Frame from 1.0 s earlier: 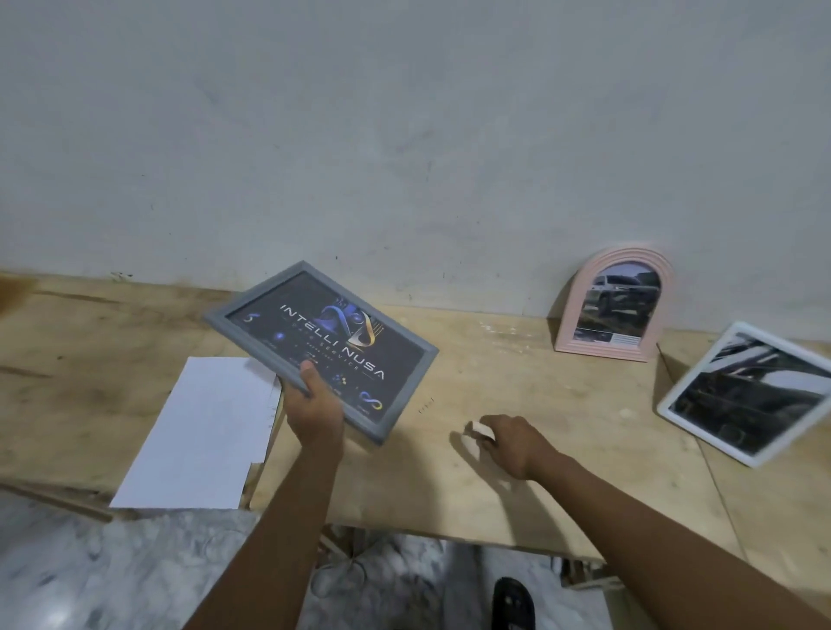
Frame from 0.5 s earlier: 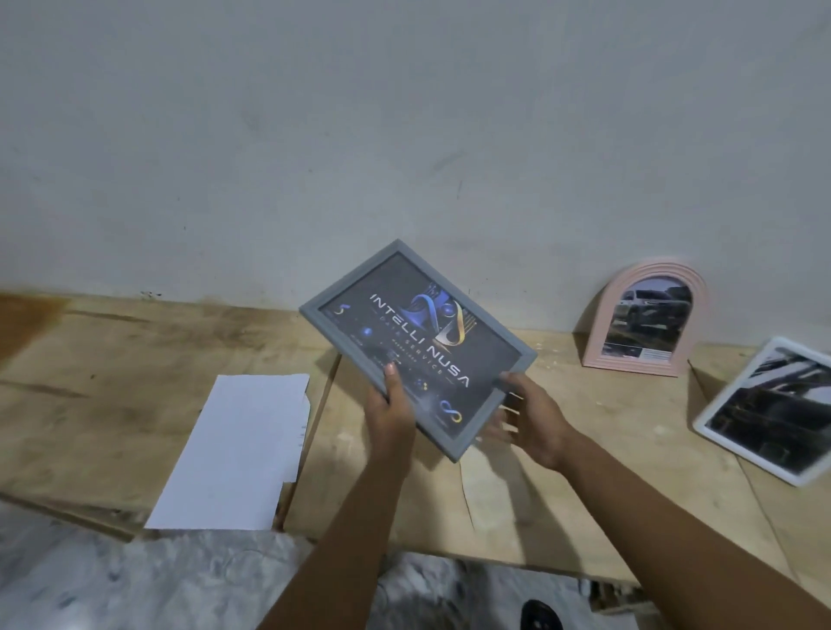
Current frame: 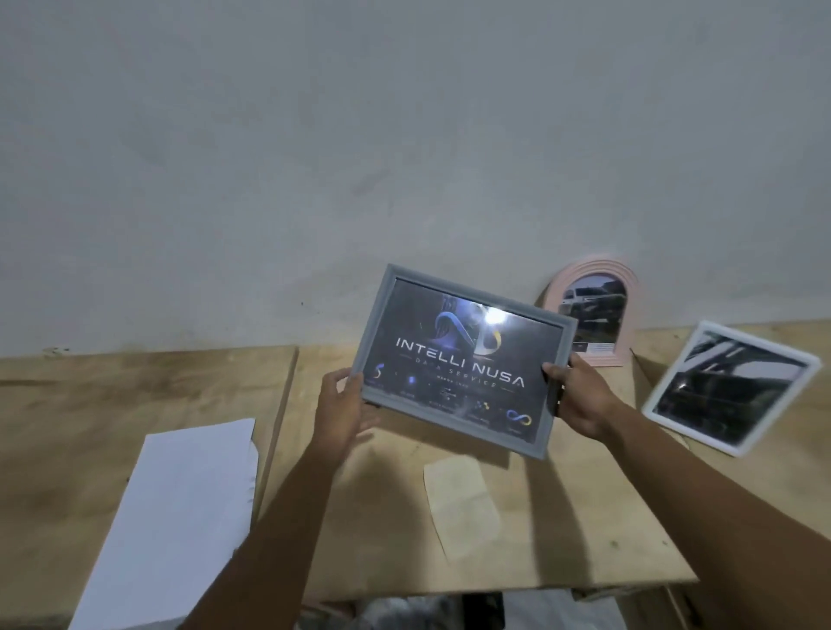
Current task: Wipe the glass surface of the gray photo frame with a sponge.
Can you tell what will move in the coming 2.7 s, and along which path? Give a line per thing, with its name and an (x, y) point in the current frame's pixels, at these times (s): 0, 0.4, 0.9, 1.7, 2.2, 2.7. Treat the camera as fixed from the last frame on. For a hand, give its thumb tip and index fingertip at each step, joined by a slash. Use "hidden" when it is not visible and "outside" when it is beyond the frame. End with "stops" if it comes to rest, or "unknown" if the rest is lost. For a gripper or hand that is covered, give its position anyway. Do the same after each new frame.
gray photo frame: (465, 361) (458, 339) (446, 319) stops
thin beige sponge cloth: (462, 505) (462, 505) (462, 505) (461, 507) (447, 479) (387, 419)
left hand: (359, 376)/(360, 377) (378, 360)/(375, 357) (379, 346)/(376, 345) (439, 485)/(421, 511) (428, 458)/(429, 477) (352, 413)/(364, 402)
right hand: (545, 368)/(535, 353) (529, 325)/(522, 321) (513, 306)/(514, 307) (476, 482)/(487, 489) (450, 461)/(463, 448) (411, 405)/(400, 398)

